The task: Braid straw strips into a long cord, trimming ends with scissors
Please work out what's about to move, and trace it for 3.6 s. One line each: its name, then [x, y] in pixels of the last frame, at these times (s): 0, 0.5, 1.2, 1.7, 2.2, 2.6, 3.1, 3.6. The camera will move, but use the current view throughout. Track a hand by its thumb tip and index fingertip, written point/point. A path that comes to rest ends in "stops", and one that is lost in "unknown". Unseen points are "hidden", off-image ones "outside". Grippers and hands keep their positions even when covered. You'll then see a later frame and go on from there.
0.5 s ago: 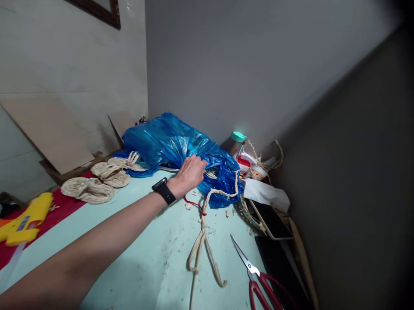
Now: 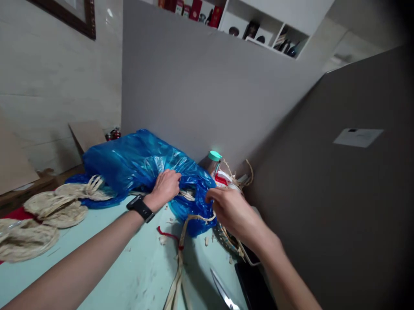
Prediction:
loose pale straw strip: hidden hidden [194, 186] [218, 175] [231, 200] [236, 239] [237, 225] [241, 230]
large blue plastic bag: [148, 165] [144, 167] stops
left hand: [177, 182]/[180, 184] [181, 171]/[182, 174] [185, 168]/[187, 170] [186, 179]/[190, 181] [188, 198]/[194, 199] [231, 239]/[227, 248] [239, 247]/[228, 239] [237, 246]/[229, 248]

